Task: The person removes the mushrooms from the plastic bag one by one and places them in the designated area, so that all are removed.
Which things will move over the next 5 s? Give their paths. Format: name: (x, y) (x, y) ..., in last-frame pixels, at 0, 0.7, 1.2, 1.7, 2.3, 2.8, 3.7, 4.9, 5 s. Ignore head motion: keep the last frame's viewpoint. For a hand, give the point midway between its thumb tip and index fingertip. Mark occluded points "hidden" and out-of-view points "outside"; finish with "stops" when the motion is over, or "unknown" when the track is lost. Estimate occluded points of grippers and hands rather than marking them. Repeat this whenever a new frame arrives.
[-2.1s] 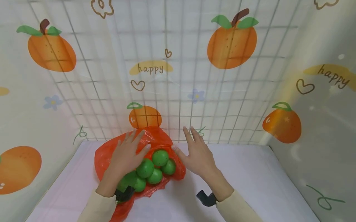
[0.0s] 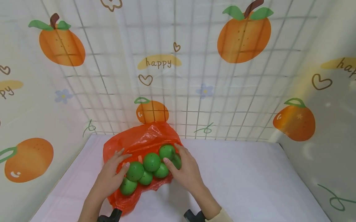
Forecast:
green-capped toy mushroom with white stem: (167, 153) (167, 153) (167, 153) (167, 153) (167, 153) (166, 151) (167, 150) (170, 144) (170, 144)
left hand: (144, 157) (144, 154) (140, 150) (139, 147) (138, 145) stops
right hand: (181, 150) (180, 151) (181, 149) (181, 148) (179, 147) (178, 148) (179, 147) (182, 142) (182, 141)

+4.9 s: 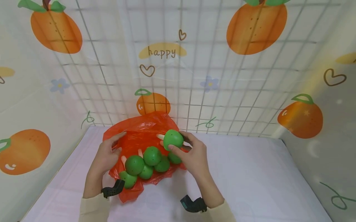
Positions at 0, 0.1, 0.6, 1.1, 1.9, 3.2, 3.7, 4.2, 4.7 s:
green-capped toy mushroom with white stem: (173, 140) (173, 140) (178, 139) (198, 130) (218, 131) (227, 141) (233, 146) (234, 150) (234, 151)
right hand: (185, 137) (185, 137) (189, 136) (209, 129) (228, 129) (238, 139) (244, 143) (245, 147) (246, 147)

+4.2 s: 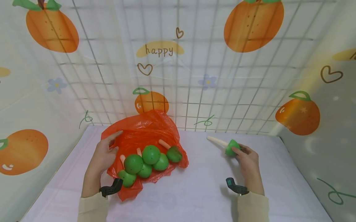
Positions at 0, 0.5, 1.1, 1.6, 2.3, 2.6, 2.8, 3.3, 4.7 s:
right hand: (243, 145) (244, 145) (246, 144) (249, 143) (252, 130) (245, 125) (233, 124) (197, 130) (164, 152)

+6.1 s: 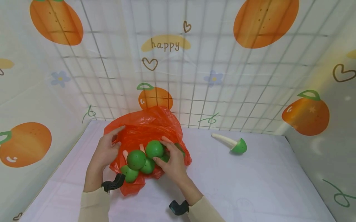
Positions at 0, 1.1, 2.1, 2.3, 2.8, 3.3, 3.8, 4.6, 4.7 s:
green-capped toy mushroom with white stem: (155, 150) (157, 142) (187, 126) (195, 123) (210, 122) (216, 127) (216, 131) (218, 136) (219, 136)
right hand: (169, 147) (173, 141) (203, 127) (210, 125) (224, 123) (230, 126) (230, 131) (232, 135) (233, 135)

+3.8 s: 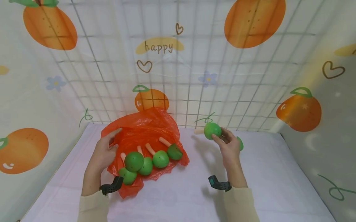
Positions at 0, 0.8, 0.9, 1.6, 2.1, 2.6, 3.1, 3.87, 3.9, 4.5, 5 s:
green-capped toy mushroom with white stem: (212, 131) (214, 135) (215, 136) (217, 137) (218, 139) (220, 142) (220, 144) (221, 147) (221, 147) (219, 148) (218, 150)
right hand: (226, 130) (228, 134) (229, 134) (230, 136) (230, 137) (232, 140) (232, 144) (233, 144) (233, 144) (234, 142) (233, 141)

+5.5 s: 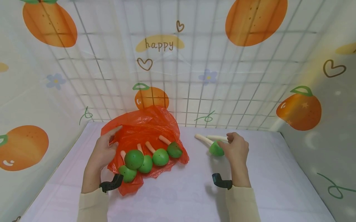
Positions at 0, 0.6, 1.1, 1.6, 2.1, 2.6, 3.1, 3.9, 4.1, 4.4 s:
right hand: (232, 137) (216, 130) (194, 133) (171, 142) (155, 151) (149, 155) (147, 154) (147, 155) (147, 154) (147, 152)

